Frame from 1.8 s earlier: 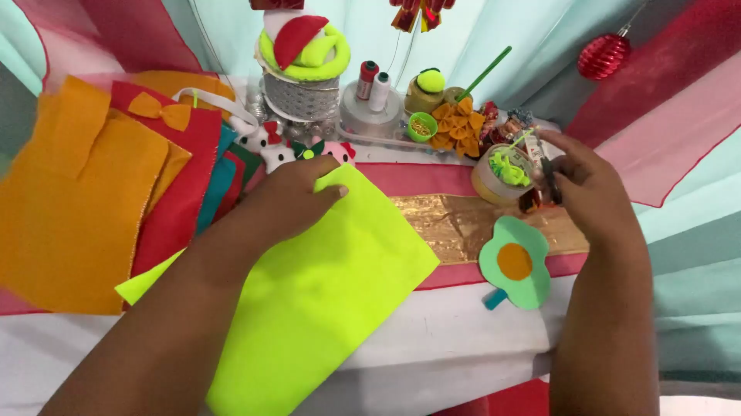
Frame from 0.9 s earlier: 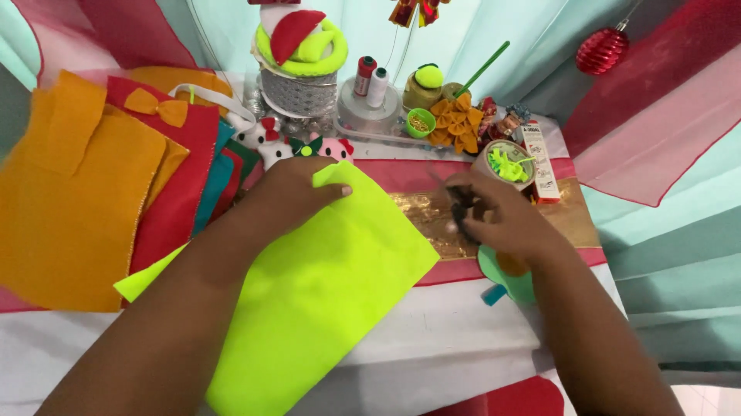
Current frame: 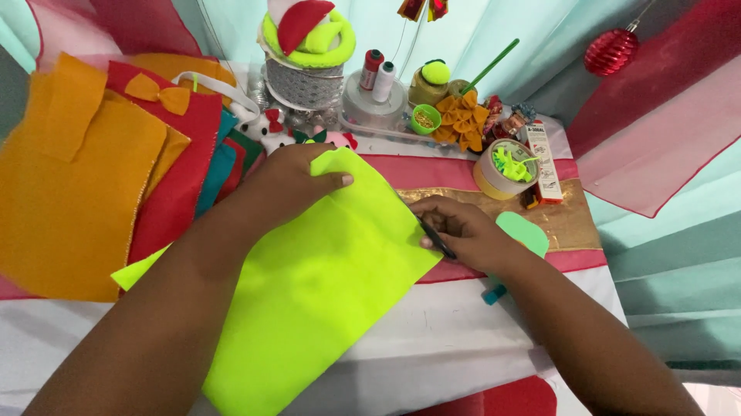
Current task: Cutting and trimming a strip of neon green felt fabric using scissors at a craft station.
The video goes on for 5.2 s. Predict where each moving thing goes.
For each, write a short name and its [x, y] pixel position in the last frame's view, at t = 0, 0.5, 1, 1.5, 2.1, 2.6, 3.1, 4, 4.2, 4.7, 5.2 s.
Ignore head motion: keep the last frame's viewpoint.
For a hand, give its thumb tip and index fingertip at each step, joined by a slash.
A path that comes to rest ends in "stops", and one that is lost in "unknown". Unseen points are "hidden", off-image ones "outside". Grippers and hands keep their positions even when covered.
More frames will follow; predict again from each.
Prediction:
black-handled scissors: [428, 230] [428, 229] [425, 229] [423, 227] [421, 224] [414, 218] [424, 202] [411, 208] stops
right hand: [421, 239]/[407, 211] [425, 242]/[410, 210] [419, 239]/[404, 208] [420, 240]/[406, 207] [422, 236]/[406, 203] [412, 230]/[396, 178] [420, 217]/[398, 177] [405, 228]/[391, 168] [405, 228]/[389, 175] [406, 229]/[390, 172] [407, 227]/[393, 170]

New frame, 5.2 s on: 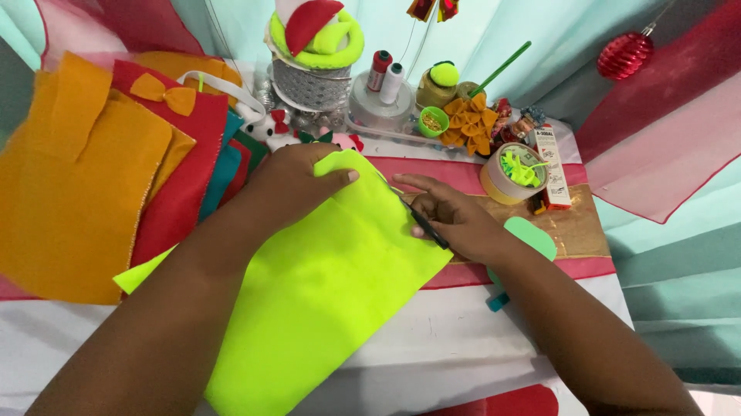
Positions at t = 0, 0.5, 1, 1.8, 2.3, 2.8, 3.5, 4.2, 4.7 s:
left hand: [339, 167]/[340, 155] [351, 179]/[341, 159] [348, 175]/[341, 156] [347, 176]/[341, 155] [348, 173]/[339, 153] [346, 173]/[340, 153] [342, 157]/[342, 162] [349, 166]/[343, 178] [346, 167]/[341, 176]

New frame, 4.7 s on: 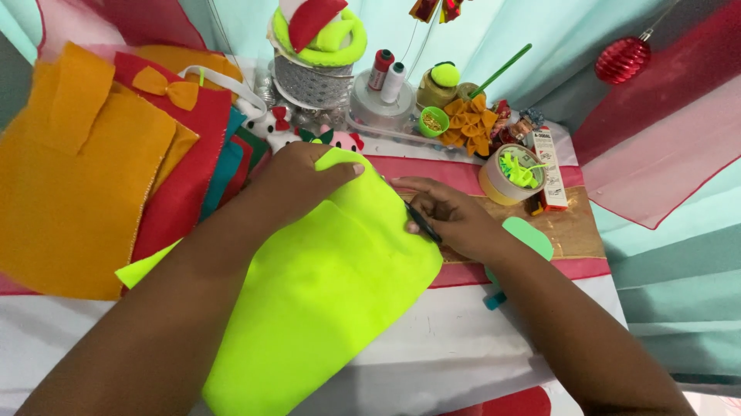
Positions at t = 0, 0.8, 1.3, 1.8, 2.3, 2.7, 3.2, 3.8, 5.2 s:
black-handled scissors: [415, 214] [418, 215] [415, 214] [414, 208] [409, 210] [407, 209] [410, 208] [408, 207] [403, 204]
left hand: [348, 165]/[343, 174] [350, 163]/[348, 169] [350, 161]/[348, 165] [345, 153]/[345, 163] [344, 170]/[343, 184] [344, 168]/[342, 183] [344, 173]/[338, 185] [351, 185]/[350, 182] [351, 180]/[348, 185]

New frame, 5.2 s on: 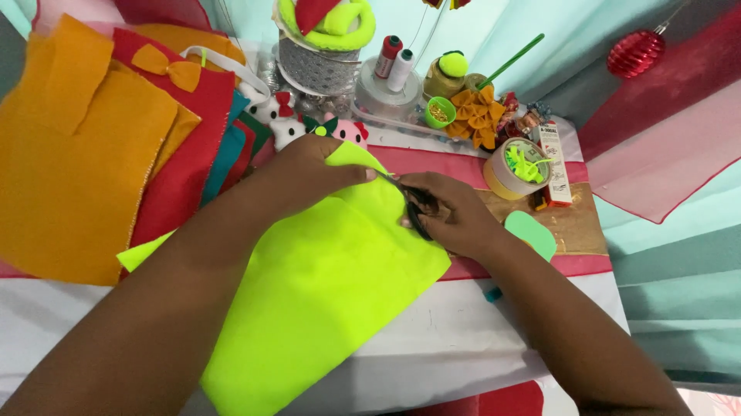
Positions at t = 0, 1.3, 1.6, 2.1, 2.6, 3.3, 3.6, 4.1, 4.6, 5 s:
left hand: [357, 171]/[354, 176] [357, 159]/[353, 177] [349, 150]/[345, 171] [354, 158]/[359, 169] [350, 157]/[356, 160] [358, 160]/[362, 166] [355, 155]/[360, 176] [358, 156]/[353, 185] [368, 173]/[369, 196] [371, 170]/[358, 198]
right hand: [413, 212]/[399, 177] [419, 202]/[400, 175] [415, 206]/[400, 176] [407, 206]/[396, 173] [403, 211]/[393, 175] [399, 215]/[393, 175] [406, 210]/[395, 175] [403, 208]/[394, 168] [398, 220]/[392, 162] [397, 218]/[389, 165]

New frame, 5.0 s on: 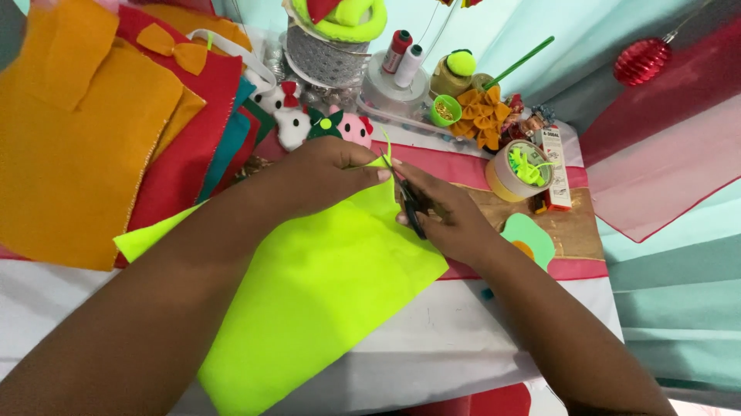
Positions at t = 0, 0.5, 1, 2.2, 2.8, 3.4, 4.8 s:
neon green felt sheet: [308, 273] [308, 272] [313, 249] [305, 268] [346, 243] [377, 213] [409, 206]
black-handled scissors: [406, 195] [404, 191] [543, 166] [546, 178] [505, 186] [469, 192] [469, 192]
left hand: [375, 167]/[361, 194] [375, 165]/[355, 191] [348, 110]/[334, 95] [341, 174]/[330, 147] [358, 147]/[380, 134] [339, 137]/[334, 129] [363, 125]/[367, 115]
right hand: [399, 216]/[394, 162] [398, 211]/[392, 163] [538, 170]/[530, 123] [552, 190]/[531, 134] [470, 206]/[449, 200] [478, 203]/[459, 162] [502, 156]/[496, 140]

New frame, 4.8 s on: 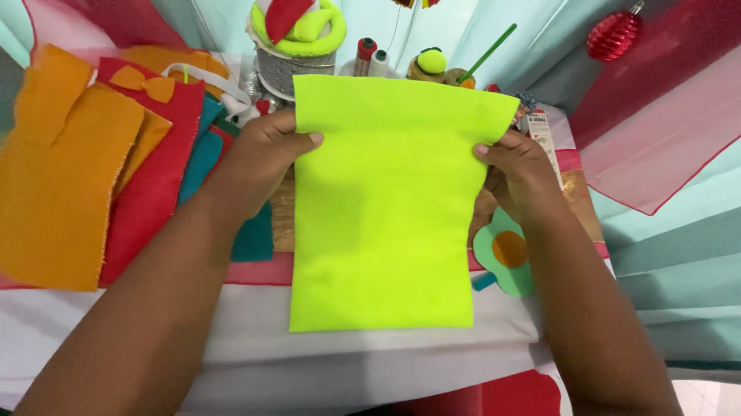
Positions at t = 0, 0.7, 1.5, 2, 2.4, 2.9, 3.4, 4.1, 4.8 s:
neon green felt sheet: [388, 206] [404, 225] [404, 208] [410, 203] [392, 231] [383, 252] [387, 276] stops
left hand: [330, 133]/[335, 123] [310, 138]/[335, 132] [341, 148]/[328, 96] [338, 139]/[338, 110] [323, 179]/[348, 120] [300, 195]/[323, 137] [322, 192]/[309, 180] [391, 238]/[392, 197] [372, 262]/[371, 207]
right hand: [477, 147]/[470, 132] [526, 155]/[517, 151] [489, 144]/[516, 103] [498, 140]/[522, 102] [468, 172]/[471, 130] [451, 182]/[446, 143] [441, 205]/[426, 177] [431, 190]/[421, 155] [388, 218]/[397, 173]

